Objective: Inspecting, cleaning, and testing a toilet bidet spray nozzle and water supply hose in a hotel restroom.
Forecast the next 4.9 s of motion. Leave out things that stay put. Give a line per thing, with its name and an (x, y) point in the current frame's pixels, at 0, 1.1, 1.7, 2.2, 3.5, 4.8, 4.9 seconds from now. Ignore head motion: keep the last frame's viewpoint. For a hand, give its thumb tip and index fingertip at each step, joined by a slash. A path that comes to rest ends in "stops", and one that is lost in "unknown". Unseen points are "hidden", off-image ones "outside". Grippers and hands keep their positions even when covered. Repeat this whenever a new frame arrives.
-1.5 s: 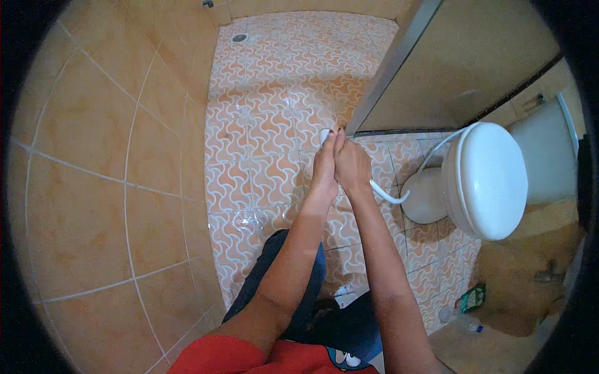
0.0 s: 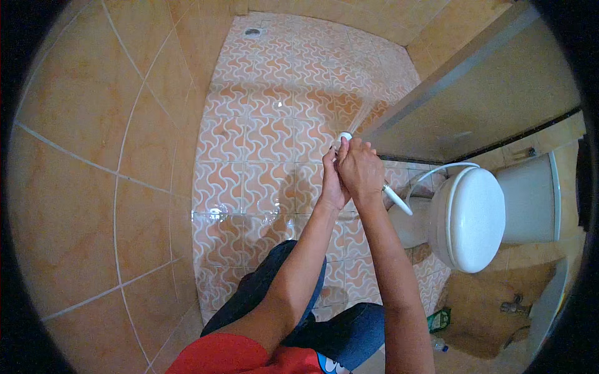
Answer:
white bidet sprayer with hose: (344, 140) (360, 149) (373, 160) (373, 162) (371, 161) (395, 228) (396, 235)
left hand: (330, 145)/(356, 137) (362, 161)/(366, 142) (381, 176)/(369, 153) (385, 176)/(367, 159) (382, 172)/(367, 162) (402, 230)/(392, 231) (404, 240)/(394, 240)
right hand: (345, 141)/(356, 151) (376, 152)/(365, 146) (394, 162)/(366, 156) (394, 163)/(364, 166) (393, 166)/(364, 169) (392, 232)/(393, 236) (394, 241)/(396, 244)

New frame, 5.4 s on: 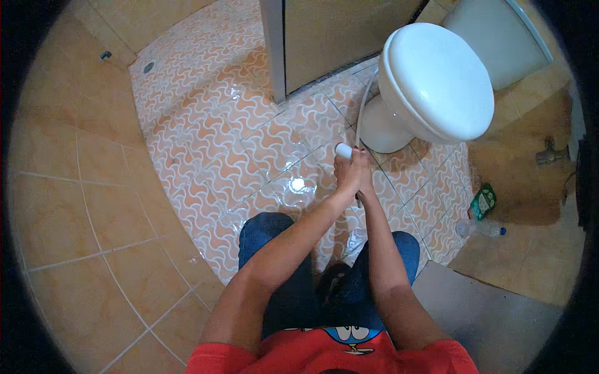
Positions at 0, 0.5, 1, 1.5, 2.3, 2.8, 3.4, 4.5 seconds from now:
white bidet sprayer with hose: (345, 151) (330, 158) (313, 162) (313, 153) (324, 144) (317, 148) (315, 145) (320, 144)
left hand: (357, 149)/(349, 158) (343, 151)/(337, 161) (321, 155)/(315, 162) (325, 149)/(317, 152) (333, 146)/(318, 146) stops
right hand: (347, 158)/(353, 153) (337, 162)/(339, 154) (327, 149)/(318, 158) (333, 139)/(315, 152) (338, 134)/(313, 144) (333, 137)/(313, 150) (332, 141)/(320, 149) (325, 146)/(323, 140)

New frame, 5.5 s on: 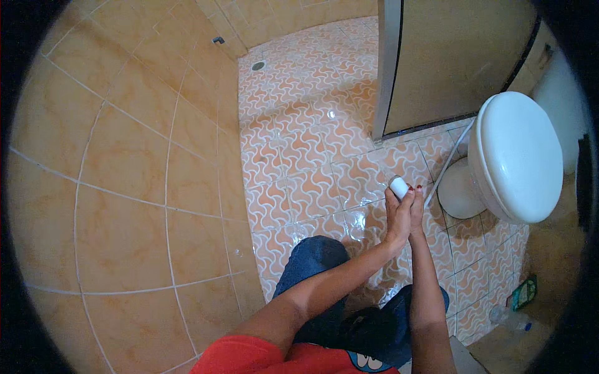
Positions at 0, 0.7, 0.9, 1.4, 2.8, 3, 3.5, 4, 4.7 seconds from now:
right hand: (417, 190)/(406, 188) (408, 192)/(404, 191) (417, 189)/(400, 196) (417, 187)/(398, 198) (420, 184)/(398, 185) stops

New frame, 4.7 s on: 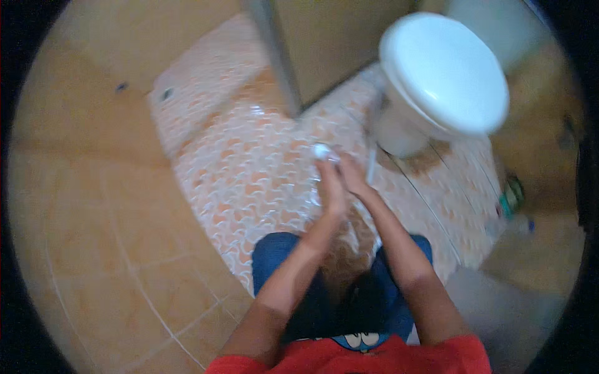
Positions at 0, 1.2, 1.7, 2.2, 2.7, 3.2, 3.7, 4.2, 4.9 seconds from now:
white bidet sprayer with hose: (325, 152) (464, 235) (430, 223) (422, 225) (422, 215) (431, 211) (418, 212) (413, 213) (423, 209)
left hand: (327, 156)/(334, 153) (426, 242)/(435, 236) (397, 244)/(401, 240) (395, 247)/(395, 244) (391, 243)/(390, 244) (390, 237)/(389, 238) (387, 249)/(387, 245) (390, 250)/(391, 248) (387, 242)/(388, 240)
right hand: (336, 155)/(330, 155) (476, 221)/(463, 226) (441, 206)/(433, 214) (425, 204)/(421, 217) (427, 197)/(420, 211) (445, 198)/(433, 208) (427, 193)/(418, 207) (418, 195)/(412, 210) (434, 195)/(424, 206)

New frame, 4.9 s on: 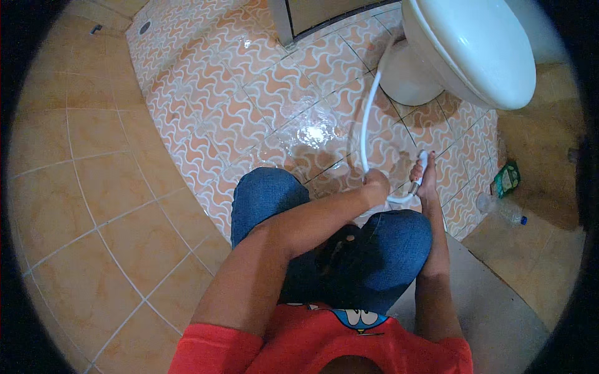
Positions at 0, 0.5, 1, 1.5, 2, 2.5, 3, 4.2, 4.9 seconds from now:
white bidet sprayer with hose: (421, 166) (426, 162) (410, 156) (458, 189) (444, 230) (415, 217) (404, 186) (346, 57) (322, 21)
left hand: (376, 195)/(377, 193) (373, 186)/(372, 186) (366, 194)/(366, 194) (389, 183)/(399, 181) (373, 173)/(379, 170) (374, 168)/(372, 166) (385, 165)/(386, 161) (345, 84)/(348, 83) (290, 9)/(305, 12)
right hand: (436, 154)/(423, 163) (442, 151)/(427, 157) (423, 139)/(410, 151) (473, 178)/(458, 184) (461, 222)/(450, 223) (427, 206)/(418, 209) (411, 169)/(404, 179) (329, 66)/(328, 61) (324, 26)/(300, 27)

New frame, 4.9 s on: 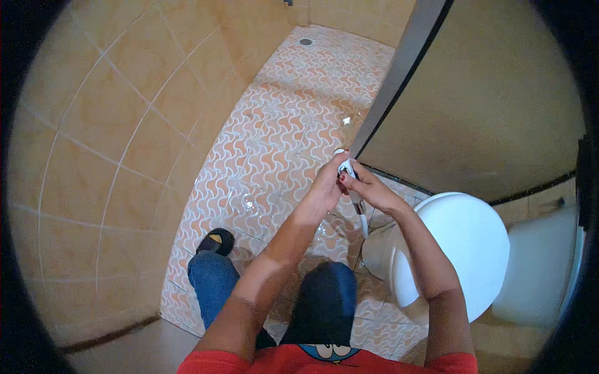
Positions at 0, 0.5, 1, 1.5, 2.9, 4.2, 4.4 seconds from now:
white bidet sprayer with hose: (349, 174) (332, 194) (313, 232) (322, 202) (279, 352) (299, 336) (294, 332)
left hand: (342, 152)/(350, 160) (311, 173)/(327, 182) (295, 230)/(309, 226) (326, 217)/(321, 204) (290, 361)/(282, 347) (297, 335)/(300, 324) (291, 334)/(293, 325)
right hand: (342, 178)/(339, 165) (331, 196)/(326, 198) (324, 227)/(310, 226) (345, 195)/(326, 202) (289, 348)/(283, 340) (309, 344)/(297, 341) (307, 338)/(293, 334)

